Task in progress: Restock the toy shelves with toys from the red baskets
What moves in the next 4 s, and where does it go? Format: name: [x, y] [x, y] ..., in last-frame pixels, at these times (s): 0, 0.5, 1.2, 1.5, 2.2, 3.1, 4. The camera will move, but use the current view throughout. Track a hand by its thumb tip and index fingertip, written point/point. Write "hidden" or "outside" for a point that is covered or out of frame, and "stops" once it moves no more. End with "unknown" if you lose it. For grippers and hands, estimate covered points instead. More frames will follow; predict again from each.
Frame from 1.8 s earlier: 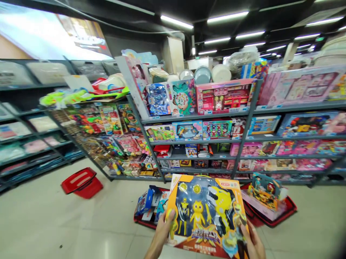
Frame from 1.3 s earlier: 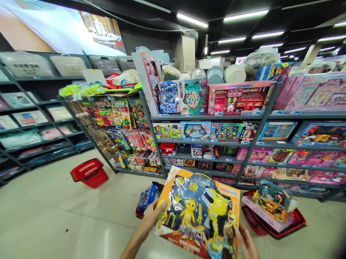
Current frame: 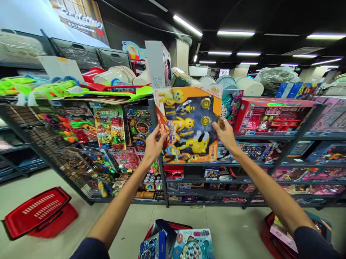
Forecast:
yellow action figure toy box: [189, 124] [187, 103] [183, 114] [183, 114] [184, 113] [184, 110] [184, 114]
left hand: [169, 133]/[167, 124] [178, 105]/[176, 98] [172, 116]/[169, 112] [172, 117]/[169, 114] [172, 124]/[170, 123] [173, 130]/[173, 132] [178, 122]/[179, 119]
right hand: [214, 123]/[214, 121] [210, 101]/[209, 103] [200, 110]/[202, 108] [198, 116]/[203, 109] [198, 122]/[201, 119] [188, 130]/[186, 131] [191, 121]/[191, 118]

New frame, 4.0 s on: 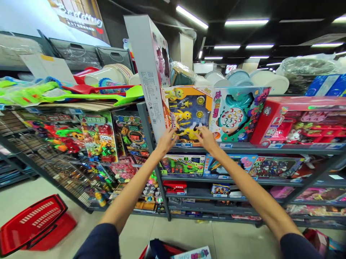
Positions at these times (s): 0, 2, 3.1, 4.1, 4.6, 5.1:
teal fishing game box: [194, 255] [194, 255] outside outside outside [334, 209]
left hand: [177, 133]/[178, 128] outside unknown
right hand: [195, 131]/[194, 126] outside outside outside outside unknown

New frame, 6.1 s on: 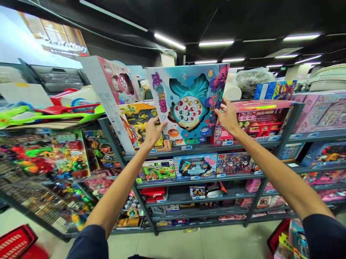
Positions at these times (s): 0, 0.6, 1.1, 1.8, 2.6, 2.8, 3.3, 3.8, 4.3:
teal fishing game box: [189, 107] [195, 111] [189, 123] stops
left hand: [167, 122]/[166, 119] [171, 124]/[171, 121] [171, 133]/[171, 133] [174, 110]/[170, 101] [174, 112]/[169, 99] [174, 111]/[168, 97] [183, 147]/[183, 146] [183, 145]/[182, 144] [169, 108]/[164, 101]
right hand: [214, 109]/[220, 95] [214, 113]/[219, 103] [211, 123]/[213, 115] [203, 106]/[204, 95] [204, 107]/[205, 96] [203, 111]/[203, 100] [191, 145]/[191, 145] [192, 144]/[191, 145] [196, 105]/[196, 98]

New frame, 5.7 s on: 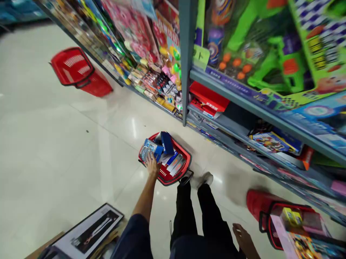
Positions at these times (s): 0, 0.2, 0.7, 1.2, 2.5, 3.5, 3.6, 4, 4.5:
blue action figure toy box: [150, 151] [153, 150] [142, 177] outside hidden hidden hidden hidden hidden
left hand: [161, 161]/[151, 153] [159, 157]/[153, 151] [147, 193]/[136, 177] unknown
right hand: [233, 227]/[232, 227] [222, 228]/[221, 226] [200, 239]/[200, 218] outside unknown

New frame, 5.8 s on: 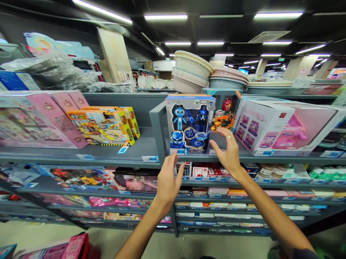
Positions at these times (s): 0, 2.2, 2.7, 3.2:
left hand: [181, 158]/[176, 146] [169, 128]/[166, 129] [166, 132]/[164, 133] [163, 132]/[165, 136]

